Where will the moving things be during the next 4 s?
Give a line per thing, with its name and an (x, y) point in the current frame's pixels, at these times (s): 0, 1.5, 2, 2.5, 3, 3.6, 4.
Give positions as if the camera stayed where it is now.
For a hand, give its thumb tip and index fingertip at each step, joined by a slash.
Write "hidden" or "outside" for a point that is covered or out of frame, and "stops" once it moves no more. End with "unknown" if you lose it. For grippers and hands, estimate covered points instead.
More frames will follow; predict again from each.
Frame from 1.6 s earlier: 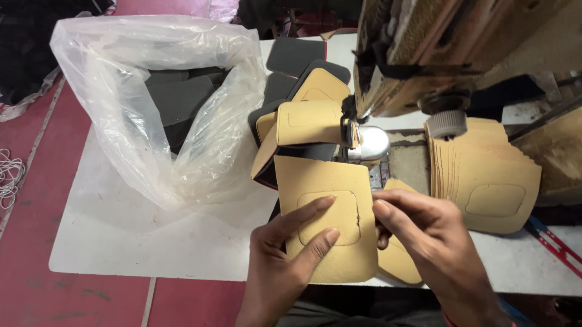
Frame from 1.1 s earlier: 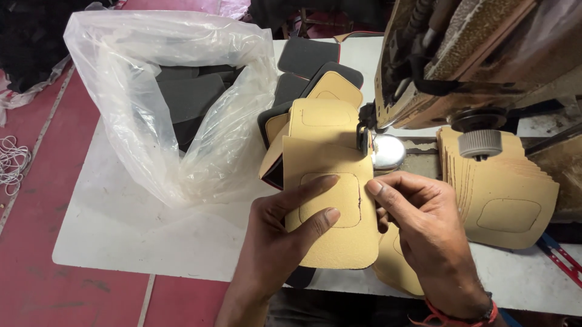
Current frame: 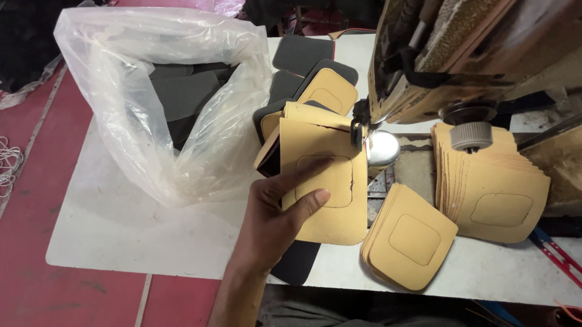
yellow panel with black backing: (324, 182) (316, 127) (298, 137) (299, 163) (300, 149) (305, 163) (316, 190)
left hand: (326, 199)/(330, 162) (318, 148)/(322, 120) (310, 156)/(305, 129) (315, 186)/(300, 157) (266, 171)/(260, 149) (281, 188)/(280, 168) (333, 243)/(326, 205)
right hand: (533, 225)/(519, 208) (352, 174)/(344, 177) (356, 177)/(344, 179) (350, 198)/(340, 199) (353, 176)/(342, 184) (356, 169)/(343, 182) (357, 178)/(349, 175)

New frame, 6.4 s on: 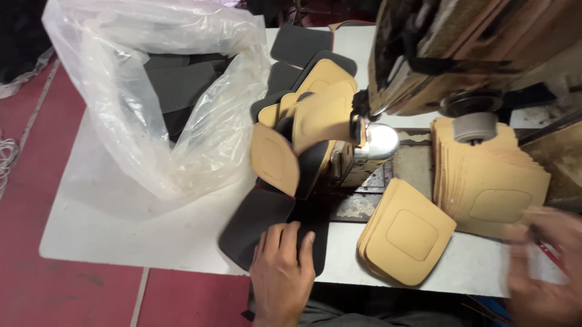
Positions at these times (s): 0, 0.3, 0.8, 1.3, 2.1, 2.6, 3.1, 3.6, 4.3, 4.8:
black foam panel: (309, 227) (301, 233) (311, 242) (305, 240) (306, 239) (320, 305) (277, 211) (282, 200) hidden hidden
yellow panel with stitched square: (410, 233) (404, 230) (401, 231) (413, 229) (419, 202) (326, 233) (326, 235) (329, 230) (317, 226) (323, 233)
left hand: (310, 237)/(297, 224) (317, 253)/(271, 227) (296, 255)/(295, 256) (291, 256)/(265, 213) (304, 262)/(299, 227) (236, 247)/(310, 215) (250, 245)/(310, 214) (318, 255)/(316, 222) (310, 258)/(244, 192) (327, 254)/(330, 239)
right hand: (484, 229)/(502, 215) (411, 253)/(437, 219) (407, 251)/(439, 209) (446, 219)/(445, 204) (442, 239)/(443, 212) (341, 264)/(332, 222) (345, 265)/(336, 223) (346, 261)/(336, 224) (367, 261)/(357, 241) (375, 269)/(367, 253)

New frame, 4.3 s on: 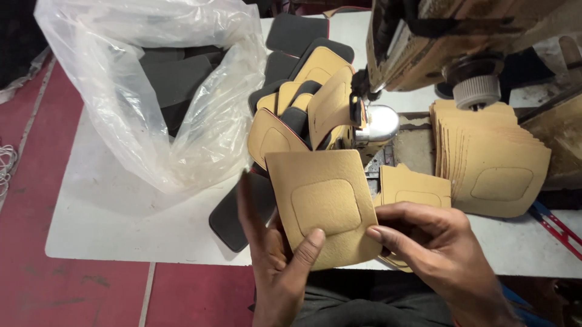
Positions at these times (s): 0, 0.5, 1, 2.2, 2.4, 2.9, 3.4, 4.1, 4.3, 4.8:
yellow panel with stitched square: (324, 208) (330, 216) (329, 203) (315, 163) (314, 160) (316, 153) (310, 128) (309, 100) (298, 104) (297, 142)
left hand: (318, 239)/(249, 177) (334, 237)/(337, 221) (329, 220)/(333, 187) (312, 174)/(316, 140) (311, 172)/(315, 139) (310, 163)/(316, 131) (307, 161)/(318, 127) (311, 126)/(317, 100) (309, 128)/(311, 108) (322, 164)/(315, 137)
right hand: (374, 242)/(364, 223) (382, 250)/(374, 235) (378, 207)/(361, 195) unknown

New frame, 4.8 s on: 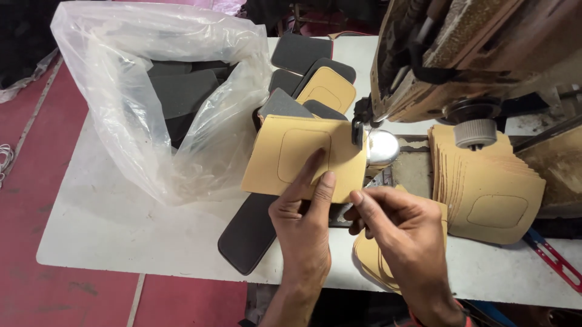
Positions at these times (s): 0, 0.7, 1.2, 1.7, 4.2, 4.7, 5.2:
yellow panel with black backing: (286, 106) (286, 106) (286, 106) (286, 106) (304, 106) (310, 107) (310, 107)
yellow panel with stitched square: (306, 158) (307, 141) (315, 172) (322, 173) (345, 110) stops
clear plastic bag: (166, 100) (166, 100) (166, 100) (166, 100) (166, 100) (185, 90) (196, 197)
left hand: (330, 182)/(323, 155) (279, 161)/(281, 142) (306, 205)/(303, 173) (336, 221)/(329, 183) (328, 156)/(292, 124) (238, 155)/(214, 132) (247, 290)/(242, 259)
right hand: (355, 202)/(346, 199) (357, 168)/(343, 173) (360, 169)/(345, 175) (362, 191)/(349, 188) unknown

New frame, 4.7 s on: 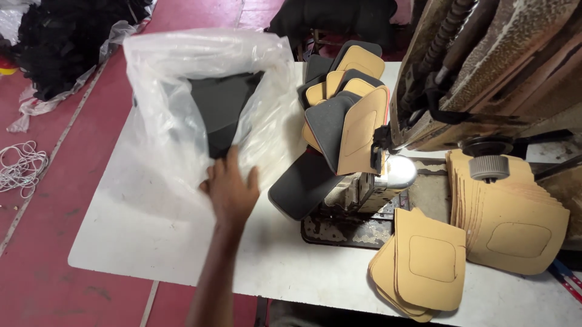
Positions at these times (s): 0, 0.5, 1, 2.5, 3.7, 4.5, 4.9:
clear plastic bag: (214, 114) (215, 215) (180, 235) (178, 230) stops
stack of black foam panels: (223, 104) (223, 104) (223, 104) (250, 209) (277, 263) (303, 247) (304, 249)
left hand: (255, 173)/(234, 150) (258, 310)/(255, 277) (161, 264)/(123, 236) (258, 201)/(214, 201) (259, 292)/(223, 233) (281, 256)/(262, 228) (282, 259)/(263, 232)

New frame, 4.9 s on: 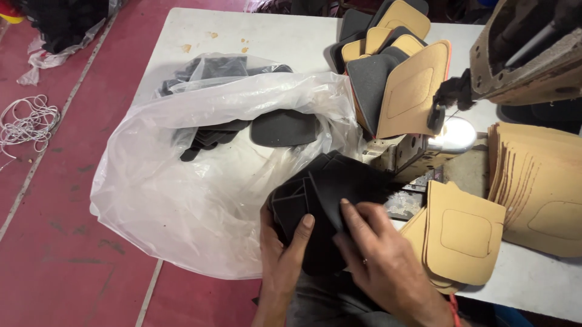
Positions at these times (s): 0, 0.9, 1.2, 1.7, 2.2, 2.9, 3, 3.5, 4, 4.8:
stack of black foam panels: (327, 213) (333, 217) (334, 217) (338, 223) (336, 222) (333, 220) (333, 220) (347, 226) (343, 235) (334, 217)
left hand: (309, 220)/(286, 193) (338, 263)/(287, 193) (314, 238)/(290, 197) (299, 227)/(292, 199) (319, 240)/(298, 198) (272, 234)/(292, 195) (273, 233)/(292, 197) (326, 231)/(312, 202) (315, 225)/(311, 201) (288, 222)/(299, 195)
right hand: (344, 239)/(347, 199) (359, 255)/(366, 236) (356, 250)/(367, 216) (359, 265)/(354, 247) (339, 250)/(338, 195) (335, 250)/(339, 224) (335, 247)/(337, 221) (391, 288)/(367, 253) (352, 277)/(352, 275) (340, 262)/(354, 207)

